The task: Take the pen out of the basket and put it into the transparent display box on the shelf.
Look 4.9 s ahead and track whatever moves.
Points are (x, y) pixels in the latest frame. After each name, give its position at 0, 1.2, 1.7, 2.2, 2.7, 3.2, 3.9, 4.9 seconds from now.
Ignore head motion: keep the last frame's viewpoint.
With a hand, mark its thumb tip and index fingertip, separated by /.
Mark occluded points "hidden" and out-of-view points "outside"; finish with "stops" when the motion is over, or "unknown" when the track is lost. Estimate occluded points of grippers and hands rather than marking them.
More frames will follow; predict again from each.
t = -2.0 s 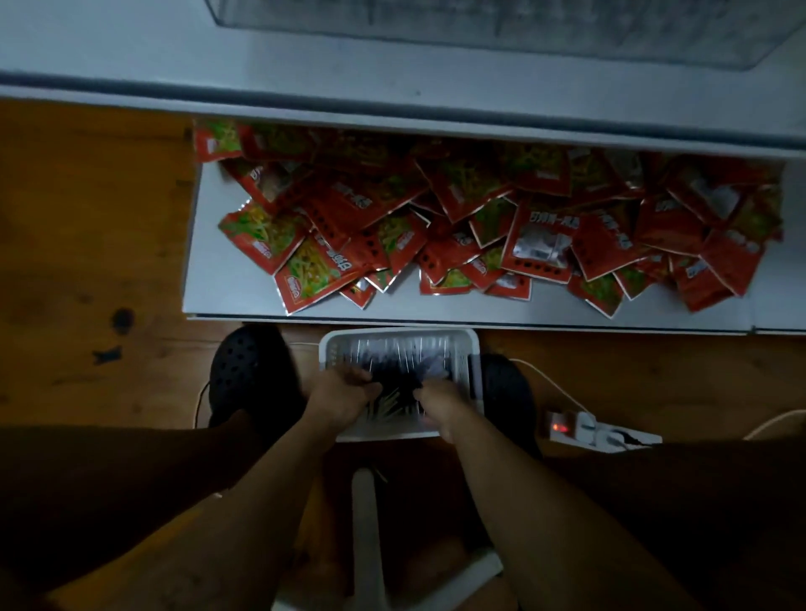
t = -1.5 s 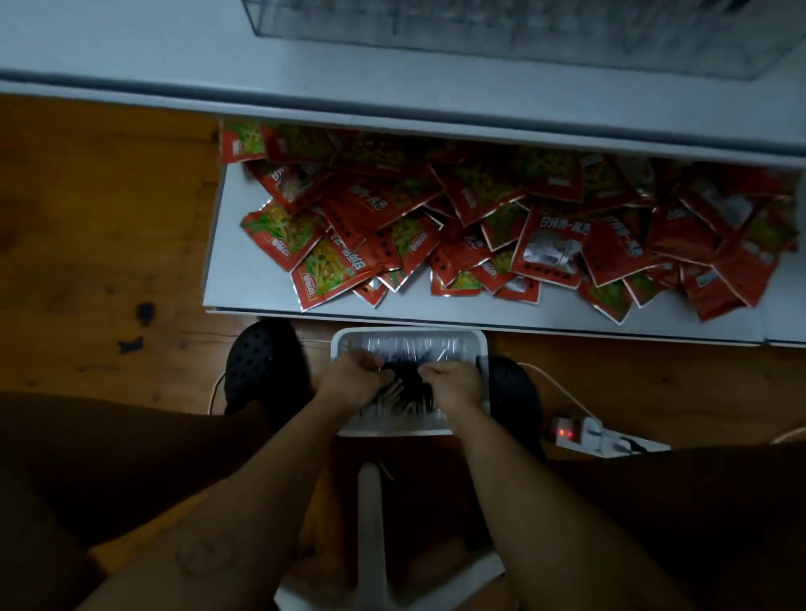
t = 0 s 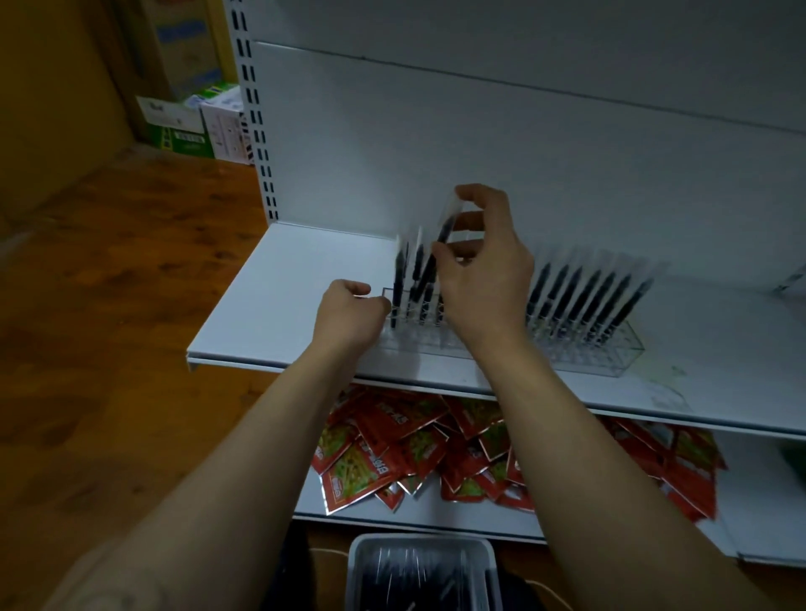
black pen with clear cap: (433, 256) (412, 282) stops
black pen with clear cap: hidden hidden hidden hidden (442, 587) (452, 481) (445, 255) (428, 284)
left hand: (384, 296)/(369, 283) outside (406, 599)/(403, 600) (401, 591)/(403, 590) (422, 566)/(424, 569) (448, 464)/(442, 462) (390, 303)/(371, 312) (429, 437)/(407, 424)
right hand: (442, 242)/(457, 191) outside outside/(435, 609) outside/(431, 599) (444, 571)/(454, 563) (463, 471)/(473, 425) (454, 228)/(467, 189) (464, 473)/(456, 455)

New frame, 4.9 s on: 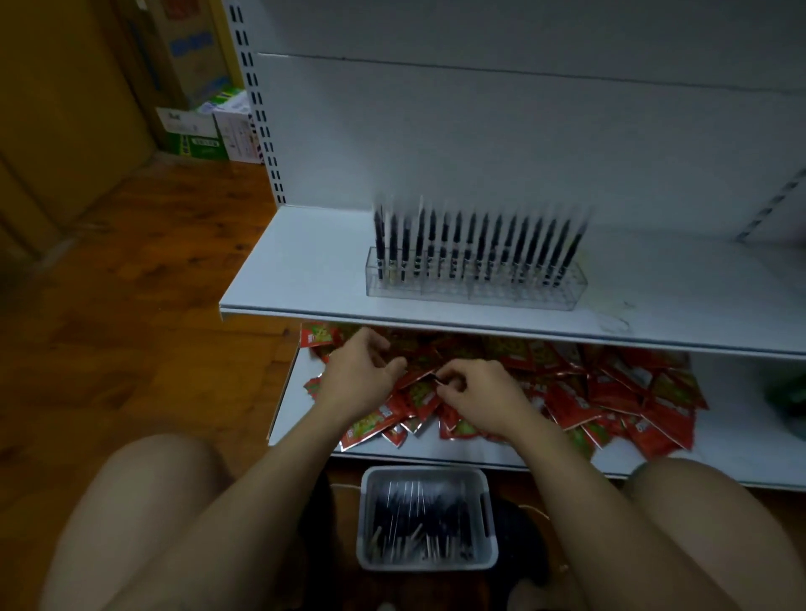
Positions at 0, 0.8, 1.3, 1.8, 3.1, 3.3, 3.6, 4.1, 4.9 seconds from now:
black pen with clear cap: hidden hidden hidden (435, 482) (421, 241) stops
left hand: (406, 355)/(389, 346) (414, 486)/(404, 485) (396, 512)/(394, 513) (410, 464)/(404, 463) (382, 253)/(358, 248) (381, 254)/(359, 247) (387, 266)/(354, 259) (417, 394)/(402, 387) (411, 507)/(409, 515)
right hand: (437, 386)/(433, 375) (437, 514)/(440, 527) (431, 520)/(433, 518) (427, 485)/(443, 462) (429, 223)/(422, 195) (430, 238)/(418, 191) (441, 267)/(437, 233) (443, 453)/(437, 458) (446, 525)/(441, 518)

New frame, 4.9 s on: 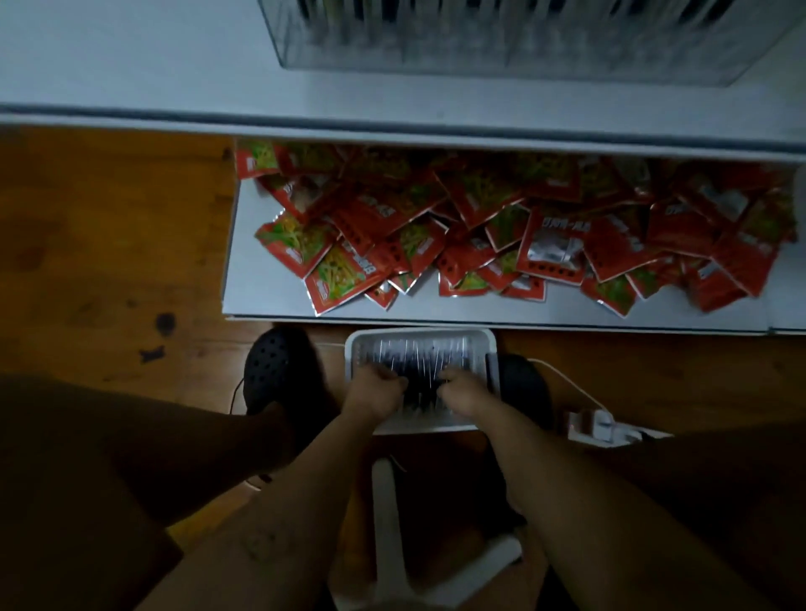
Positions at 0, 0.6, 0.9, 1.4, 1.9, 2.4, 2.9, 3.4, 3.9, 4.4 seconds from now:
black pen with clear cap: hidden hidden (427, 360) (432, 227) outside outside outside stops
left hand: (403, 382)/(401, 390) (397, 362)/(394, 370) (399, 339)/(390, 346) (349, 180)/(334, 185) outside outside (331, 69)/(265, 28) (383, 355)/(366, 337) (371, 369)/(357, 346) (355, 371)/(347, 369)
right hand: (445, 391)/(440, 379) (430, 388)/(429, 393) (423, 390)/(435, 333) (428, 223)/(473, 113) unknown

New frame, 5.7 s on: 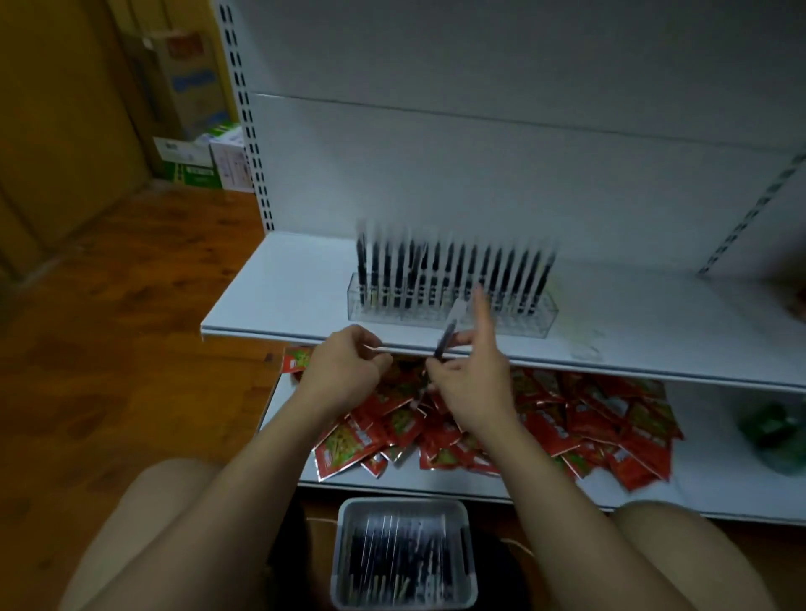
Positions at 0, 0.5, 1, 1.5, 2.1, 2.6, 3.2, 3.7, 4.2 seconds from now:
black pen with clear cap: (442, 346) (442, 247) (425, 268) stops
black pen with clear cap: hidden hidden hidden hidden hidden hidden hidden (394, 499) (408, 379)
left hand: (390, 349)/(380, 342) (366, 269)/(339, 266) (368, 278)/(347, 269) (363, 310)/(337, 297) (388, 514)/(377, 505) (386, 523)/(376, 514) (390, 527)/(385, 526) (391, 473)/(386, 467) (385, 354)/(383, 348)
right hand: (430, 359)/(469, 286) (439, 238)/(460, 185) (429, 261)/(426, 220) (433, 327)/(429, 302) (405, 514)/(407, 490) (413, 552)/(409, 546) (413, 553)/(413, 563) (391, 511)/(403, 459) (406, 362)/(423, 312)

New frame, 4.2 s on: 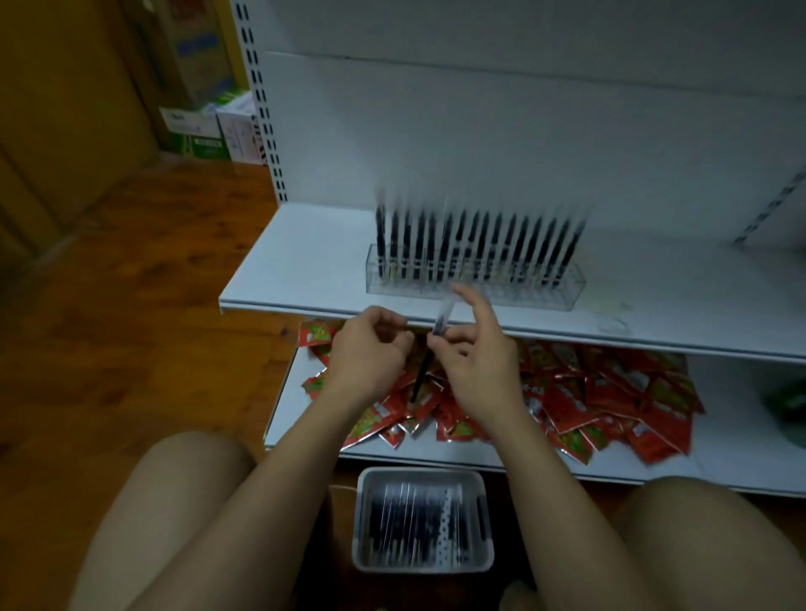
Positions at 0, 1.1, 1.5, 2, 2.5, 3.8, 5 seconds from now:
black pen with clear cap: (429, 353) (459, 242) stops
black pen with clear cap: hidden hidden hidden hidden hidden (423, 460) (490, 213)
left hand: (408, 327)/(406, 321) (396, 253)/(360, 248) (407, 333)/(382, 319) (398, 481)/(381, 464) (404, 482)/(386, 464) (423, 444)/(409, 436) (394, 252)/(354, 240)
right hand: (430, 335)/(447, 284) (472, 225)/(472, 184) (455, 305)/(450, 305) (454, 458)/(464, 477) (464, 518)/(467, 524) (429, 461)/(419, 456) (494, 194)/(510, 154)

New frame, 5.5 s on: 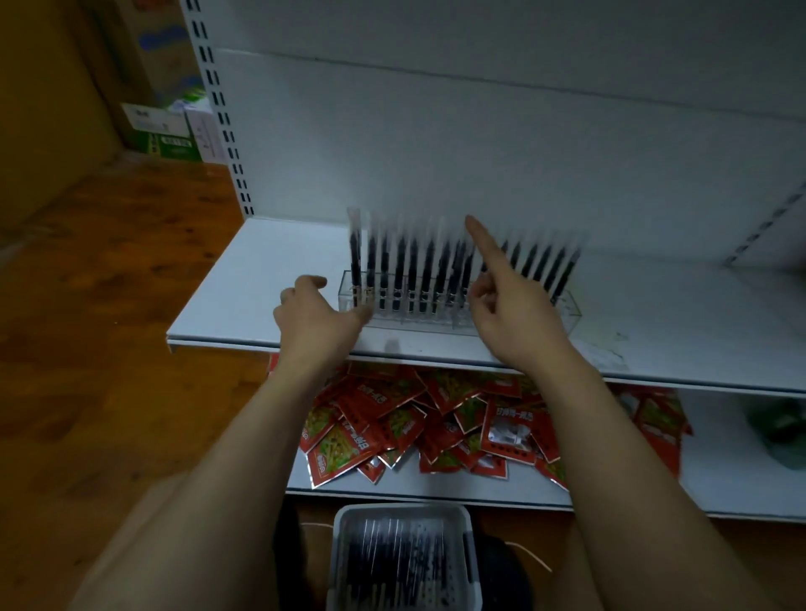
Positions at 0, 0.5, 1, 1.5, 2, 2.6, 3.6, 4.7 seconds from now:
black pen with clear cap: hidden hidden hidden hidden hidden hidden (467, 352) (476, 273)
left hand: (370, 300)/(322, 278) (370, 368)/(328, 336) (400, 372)/(374, 341) (396, 506)/(386, 476) (377, 542)/(364, 539) (377, 539)/(369, 545) (399, 367)/(380, 345) (371, 291)/(322, 276)
right hand: (476, 291)/(469, 213) (481, 290)/(483, 207) (485, 306)/(471, 275) (425, 530)/(419, 510) (417, 574)/(428, 588) (424, 561)/(428, 567) (465, 338)/(477, 284) (482, 289)/(496, 228)

